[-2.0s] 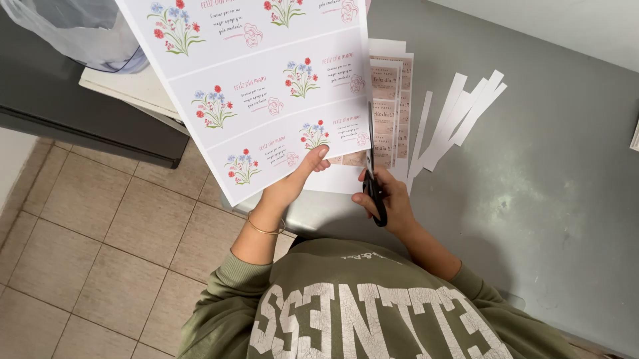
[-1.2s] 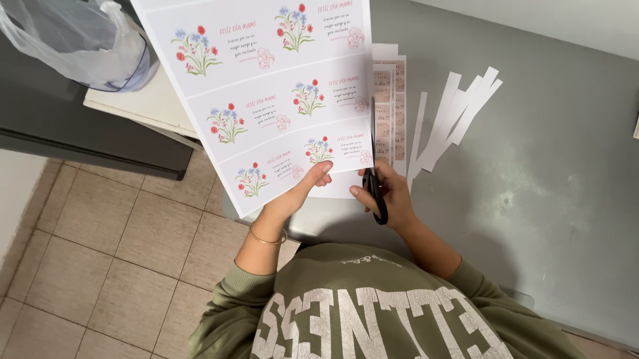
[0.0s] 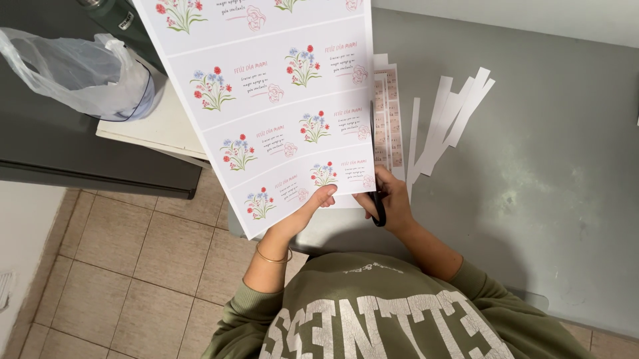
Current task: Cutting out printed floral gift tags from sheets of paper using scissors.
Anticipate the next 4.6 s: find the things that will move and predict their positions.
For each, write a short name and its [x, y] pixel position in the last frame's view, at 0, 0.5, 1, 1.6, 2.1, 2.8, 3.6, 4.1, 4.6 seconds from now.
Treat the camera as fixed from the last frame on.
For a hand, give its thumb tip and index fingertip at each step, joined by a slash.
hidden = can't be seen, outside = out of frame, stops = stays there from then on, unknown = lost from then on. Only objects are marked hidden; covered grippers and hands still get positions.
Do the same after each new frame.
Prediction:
sheet of floral gift tags: [275, 110] [287, 110] [292, 112] [302, 112] [310, 114] [327, 117] [328, 126] [336, 133] [359, 138]
black-handled scissors: [376, 177] [384, 169] [388, 169] [396, 158] [402, 149] [412, 142] [417, 135] [428, 129] [458, 122]
left hand: [333, 188]/[331, 192] [341, 198]/[337, 201] [342, 203]/[338, 205] [349, 210]/[344, 211] [351, 217]/[348, 216] [357, 221]/[353, 222] [355, 223]/[351, 223] [357, 229]/[352, 230] [365, 232]/[361, 232]
right hand: [354, 191]/[358, 179] [359, 189]/[364, 167] [363, 189]/[366, 173] [371, 178]/[375, 154] [379, 169]/[381, 150] [383, 163]/[387, 146] [383, 155]/[391, 144] [390, 152]/[397, 137] [418, 145]/[421, 133]

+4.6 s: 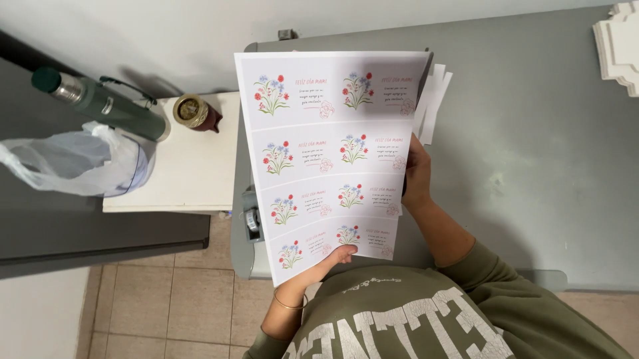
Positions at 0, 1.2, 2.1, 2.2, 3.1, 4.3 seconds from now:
sheet of floral gift tags: [327, 160] [365, 145] [232, 158] [215, 159] [206, 179] [209, 180]
black-handled scissors: [414, 125] [464, 49] [408, 96] [402, 135] [370, 199] [374, 196]
left hand: [352, 248]/[350, 249] [319, 219]/[316, 203] [334, 194]/[332, 192] [324, 192]/[323, 189] [318, 193]/[315, 188] [323, 198]/[322, 193]
right hand: [383, 155]/[384, 142] [444, 82]/[447, 52] [376, 143]/[386, 112] [396, 172]/[384, 149] [372, 239]/[363, 208] [364, 227]/[370, 213]

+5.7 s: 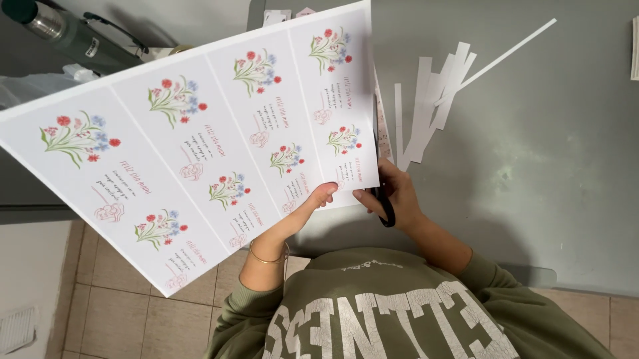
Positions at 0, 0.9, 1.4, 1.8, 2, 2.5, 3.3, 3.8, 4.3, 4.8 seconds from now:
sheet of floral gift tags: [225, 140] [247, 139] [267, 144] [303, 130] [327, 130] [365, 121] [388, 97] [345, 93] [265, 96] [261, 105]
black-handled scissors: [379, 172] [393, 158] [411, 147] [440, 142] [460, 139] [488, 128] [493, 64] [470, 50] [392, 174] [384, 175]
left hand: [333, 186]/[328, 187] [347, 194]/[341, 195] [358, 198]/[351, 199] [386, 197]/[379, 199] [396, 198]/[391, 200] [419, 193]/[415, 196] [328, 206]/[333, 192] [370, 180]/[368, 185] [333, 148]/[338, 156] [335, 151]/[340, 157]
right hand: [357, 191]/[360, 174] [370, 187]/[370, 158] [378, 177]/[387, 144] [407, 171]/[416, 148] [422, 166]/[431, 146] [454, 154]/[461, 134] [447, 115]/[451, 65] [416, 99]/[432, 46] [392, 214]/[382, 185] [380, 214]/[376, 184]

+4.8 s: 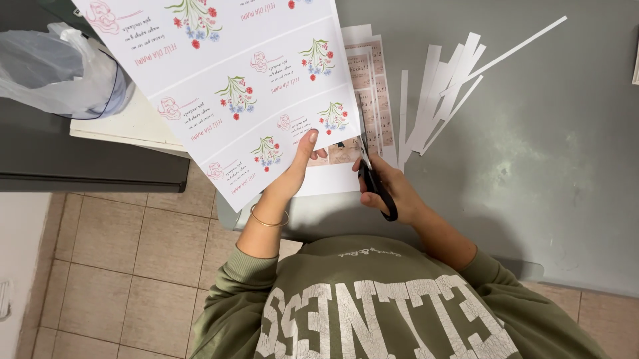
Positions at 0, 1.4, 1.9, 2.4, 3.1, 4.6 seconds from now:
sheet of floral gift tags: [240, 78] [238, 77] [239, 77] [267, 84] [248, 88] [256, 89]
black-handled scissors: [366, 162] [369, 162] [370, 163] [381, 157] stops
left hand: [317, 133]/[322, 140] [322, 138]/[328, 150] [324, 139]/[330, 148] [341, 153]/[342, 159] [333, 144]/[337, 151] [338, 148]/[342, 151]
right hand: [359, 200]/[357, 171] [356, 195]/[360, 174] [354, 191]/[364, 179] [358, 185]/[363, 159] [359, 195]/[361, 169] [359, 184]/[369, 174]

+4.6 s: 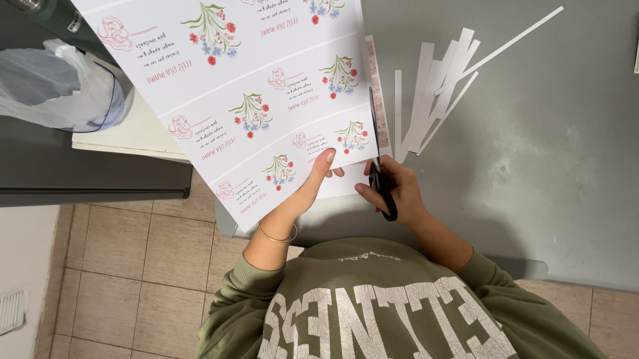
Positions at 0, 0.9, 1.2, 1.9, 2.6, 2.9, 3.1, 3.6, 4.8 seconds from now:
sheet of floral gift tags: [250, 98] [282, 93] [283, 93] [304, 97] [303, 95] [306, 96] [317, 99] [321, 98] [362, 104]
black-handled scissors: [378, 162] [388, 157] [389, 155] [397, 145] [398, 144] [403, 144] [412, 136] [415, 131] [449, 119]
left hand: [334, 153]/[339, 156] [346, 164]/[348, 169] [349, 165]/[350, 170] [356, 175]/[357, 175] [357, 178]/[360, 182] [362, 180]/[363, 183] [364, 191]/[364, 194] [366, 193]/[367, 193] [379, 212]/[380, 211]
right hand: [358, 187]/[369, 177] [362, 179]/[366, 162] [363, 178]/[366, 161] [375, 174]/[376, 145] [380, 176]/[375, 151] [380, 175]/[378, 145] [381, 169]/[388, 136] [383, 169]/[390, 136] [408, 154]/[419, 126]

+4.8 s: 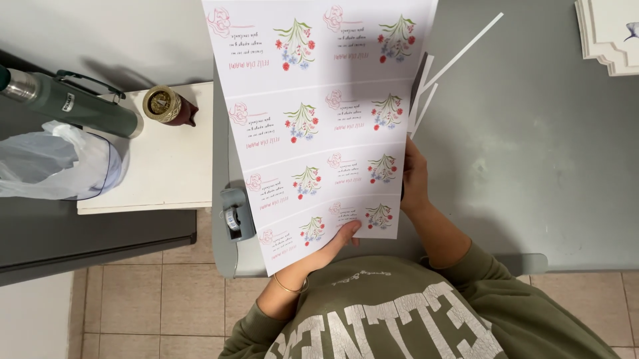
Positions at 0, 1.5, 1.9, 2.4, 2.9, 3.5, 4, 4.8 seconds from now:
sheet of floral gift tags: [321, 128] [367, 131] [325, 137] [230, 144] [189, 164] [178, 184] [166, 191] [170, 191]
black-handled scissors: [410, 125] [471, 37] [469, 58] [353, 69] [334, 98] [331, 113] [334, 197] [336, 196]
left hand: [357, 225]/[358, 224] [370, 228]/[371, 226] [313, 223]/[311, 207] [167, 265]/[201, 217] [283, 204]/[284, 199] [278, 203]/[281, 200] [275, 193]/[282, 197] [279, 197]/[286, 201]
right hand: [379, 164]/[384, 136] [414, 139]/[413, 129] [465, 63]/[450, 60] [331, 122]/[332, 88] [306, 144]/[315, 110] [315, 157]/[319, 126] [338, 235]/[333, 207] [336, 233]/[331, 205]

